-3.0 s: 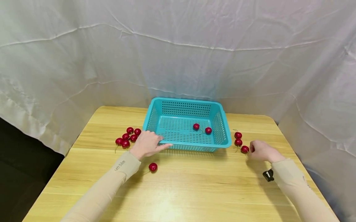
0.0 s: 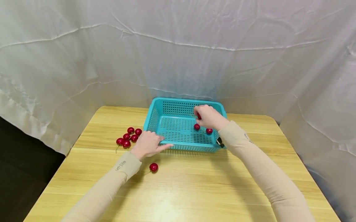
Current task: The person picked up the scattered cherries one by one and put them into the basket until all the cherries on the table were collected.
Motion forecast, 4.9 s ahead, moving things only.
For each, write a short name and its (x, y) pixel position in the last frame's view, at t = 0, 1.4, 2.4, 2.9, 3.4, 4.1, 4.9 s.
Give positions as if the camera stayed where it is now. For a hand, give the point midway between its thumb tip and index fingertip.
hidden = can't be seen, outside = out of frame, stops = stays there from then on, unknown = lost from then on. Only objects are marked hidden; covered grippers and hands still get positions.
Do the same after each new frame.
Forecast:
red cherry: (199, 117) (206, 119) hidden hidden hidden hidden hidden
right hand: (197, 119) (205, 121) (217, 121) (232, 123) (245, 129) (251, 143) (244, 153)

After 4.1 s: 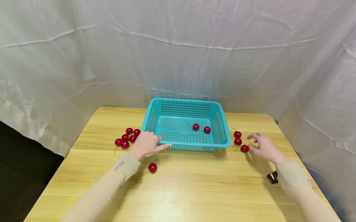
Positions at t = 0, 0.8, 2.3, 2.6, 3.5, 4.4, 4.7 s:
red cherry: (245, 149) (245, 149) (242, 157) (241, 157) (236, 148) (233, 128) (227, 123)
right hand: (249, 142) (242, 152) (242, 160) (240, 159) (234, 151) (231, 131) (225, 126)

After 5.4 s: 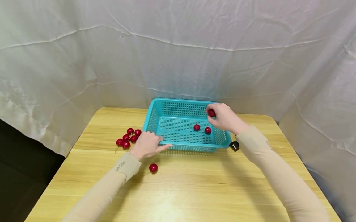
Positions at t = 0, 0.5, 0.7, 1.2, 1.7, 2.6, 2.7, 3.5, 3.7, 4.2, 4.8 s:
red cherry: (211, 113) (204, 110) (202, 110) (200, 115) (199, 119) (205, 123) stops
right hand: (209, 116) (200, 112) (199, 113) (197, 118) (197, 122) (198, 122) (199, 122) (211, 124) (215, 123) (230, 122) (243, 126)

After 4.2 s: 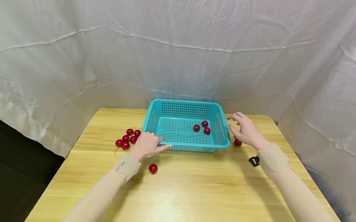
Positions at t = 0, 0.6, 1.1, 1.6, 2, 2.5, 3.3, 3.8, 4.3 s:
right hand: (229, 122) (242, 126) (240, 134) (236, 138) (234, 140) (234, 141) (235, 143) (235, 145) (236, 147)

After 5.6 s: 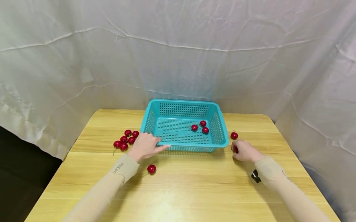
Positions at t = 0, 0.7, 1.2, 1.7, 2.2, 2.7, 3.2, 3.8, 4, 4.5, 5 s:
red cherry: (236, 149) (237, 147) (239, 139) (231, 127) (219, 119) (210, 120) (205, 123) (203, 136) stops
right hand: (235, 153) (236, 151) (237, 143) (230, 130) (217, 121) (208, 123) (204, 126) (207, 128) (209, 129) (216, 129) (226, 125)

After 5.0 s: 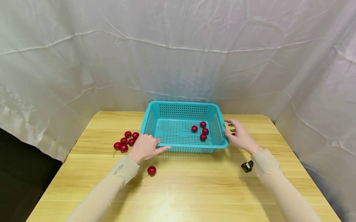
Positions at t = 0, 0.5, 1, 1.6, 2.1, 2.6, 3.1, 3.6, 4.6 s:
red cherry: (234, 134) (234, 134) (234, 134) (234, 136) (233, 137) (234, 140) (235, 141) (238, 135) (225, 120)
right hand: (225, 125) (235, 126) (234, 130) (230, 135) (230, 140) (232, 144) (233, 145) (236, 138) (222, 122)

